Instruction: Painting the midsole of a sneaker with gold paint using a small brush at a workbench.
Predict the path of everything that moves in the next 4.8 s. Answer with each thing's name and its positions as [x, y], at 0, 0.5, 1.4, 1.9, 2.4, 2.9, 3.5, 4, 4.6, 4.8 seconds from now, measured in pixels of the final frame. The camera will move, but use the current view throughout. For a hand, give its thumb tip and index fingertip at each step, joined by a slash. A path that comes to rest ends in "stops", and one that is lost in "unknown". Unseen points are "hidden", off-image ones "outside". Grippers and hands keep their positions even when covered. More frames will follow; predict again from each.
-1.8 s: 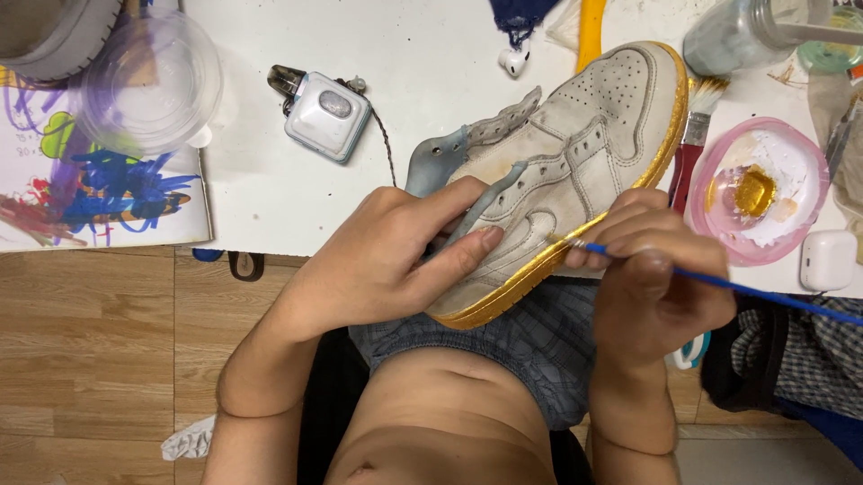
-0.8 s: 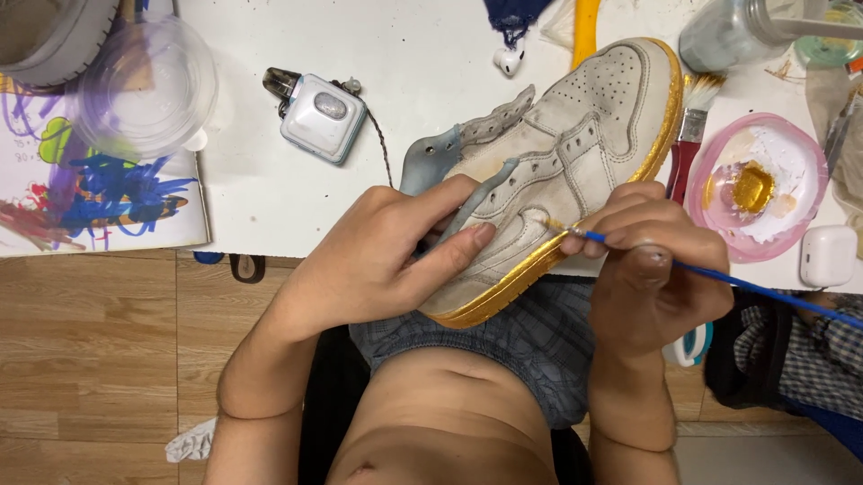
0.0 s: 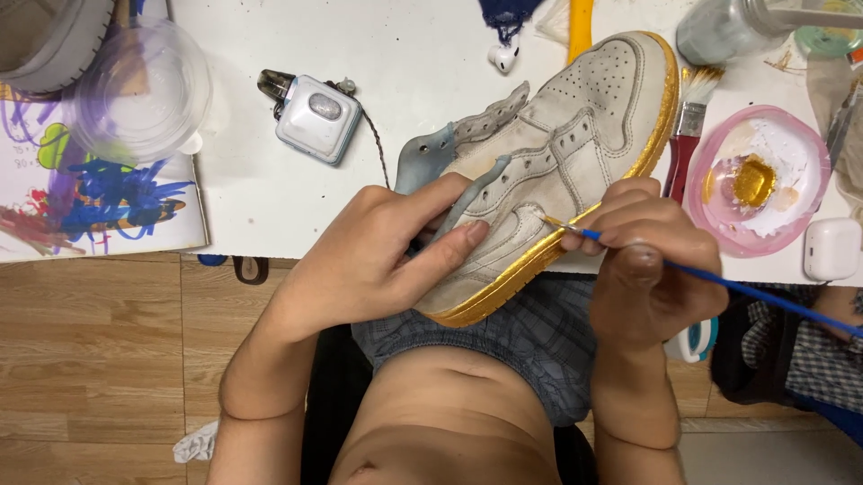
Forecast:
thin blue paintbrush: [704, 275] [698, 264] [694, 273] [688, 285] [681, 297] [689, 297] [708, 274] [702, 271] [703, 283] [699, 289]
right hand: [640, 252]/[606, 244] [656, 253]/[629, 242] [637, 255]/[620, 251] [619, 259]/[604, 256] [617, 272]/[588, 270] [624, 272]/[597, 266] [670, 258]/[636, 254] [664, 252]/[630, 243] [667, 261]/[630, 259] [658, 267]/[618, 265]

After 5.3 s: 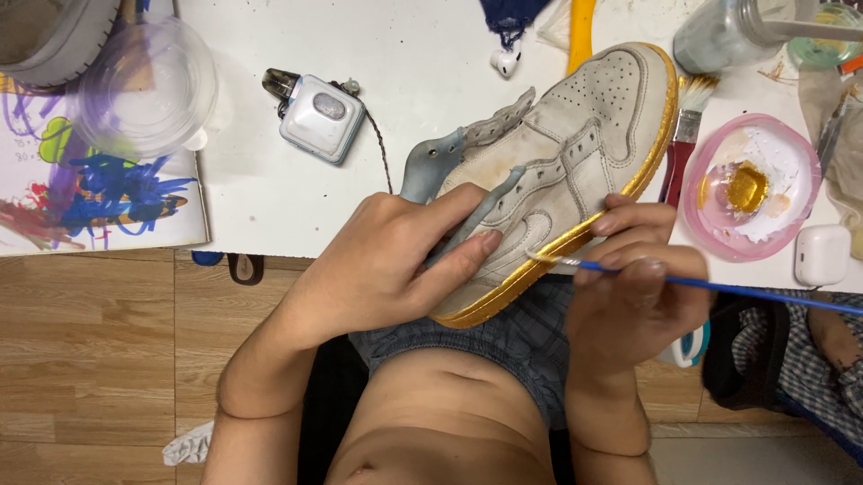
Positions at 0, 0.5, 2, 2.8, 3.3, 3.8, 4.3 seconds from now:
thin blue paintbrush: [696, 283] [708, 285] outside [731, 276] [716, 278] stops
right hand: [656, 268]/[620, 267] [673, 269]/[638, 263] outside/[820, 234] [682, 270]/[646, 268] [670, 265]/[634, 263] [683, 267]/[646, 260] [674, 272]/[640, 264]

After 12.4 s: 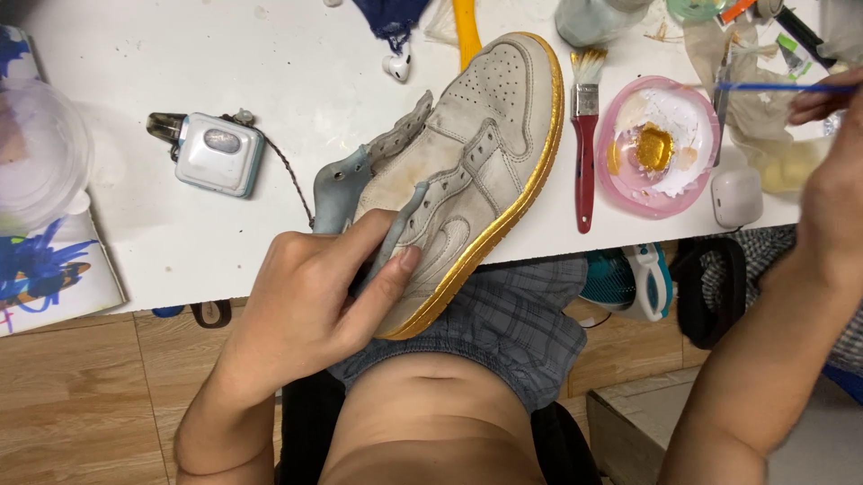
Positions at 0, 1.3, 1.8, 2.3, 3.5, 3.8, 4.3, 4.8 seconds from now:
thin blue paintbrush: [782, 88] [741, 149] [751, 158] [691, 269] [598, 306] [597, 301] [598, 302] [610, 296]
left hand: [407, 256]/[381, 266] [407, 253]/[392, 254] [405, 252]/[392, 251] [402, 254]/[382, 269] [395, 245]/[375, 266] stops
right hand: outside/[826, 83] [763, 128]/[748, 145] [799, 136]/[778, 158] [770, 275]/[724, 273] [644, 330]/[615, 314] [644, 324]/[614, 307] [642, 326]/[612, 307] [652, 315]/[625, 301]

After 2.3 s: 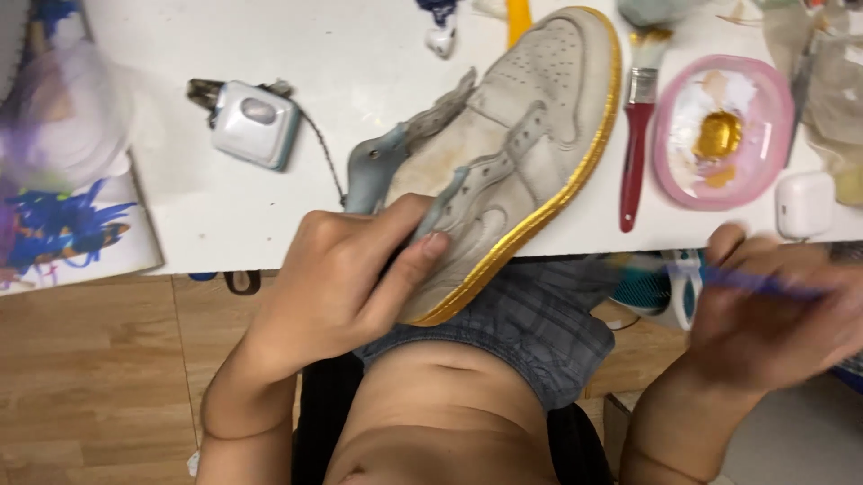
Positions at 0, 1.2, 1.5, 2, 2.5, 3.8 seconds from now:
thin blue paintbrush: [748, 282] [639, 312] [638, 307] [639, 308] [653, 303] outside
left hand: [435, 240]/[412, 254] [429, 230]/[406, 250] [429, 231]/[402, 250] [428, 230]/[406, 250] stops
right hand: [847, 296]/[788, 289] [690, 343]/[657, 323] [691, 337]/[657, 315] [689, 338]/[654, 314] [701, 328]/[669, 309] outside

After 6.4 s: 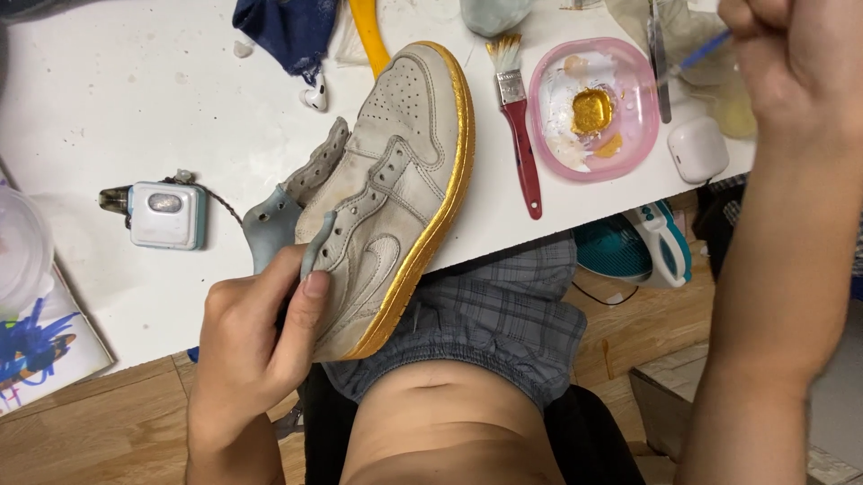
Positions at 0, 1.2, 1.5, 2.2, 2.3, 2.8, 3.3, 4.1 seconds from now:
thin blue paintbrush: [708, 48] [744, 40] [737, 49] [719, 74] [699, 79] [639, 96] [630, 97] [633, 111]
right hand: outside/[820, 6] outside/[758, 47] outside/[740, 22] [768, 19]/[694, 56] [724, 33]/[672, 70] [645, 65]/[623, 96] [631, 72]/[618, 98] [632, 85]/[622, 111]

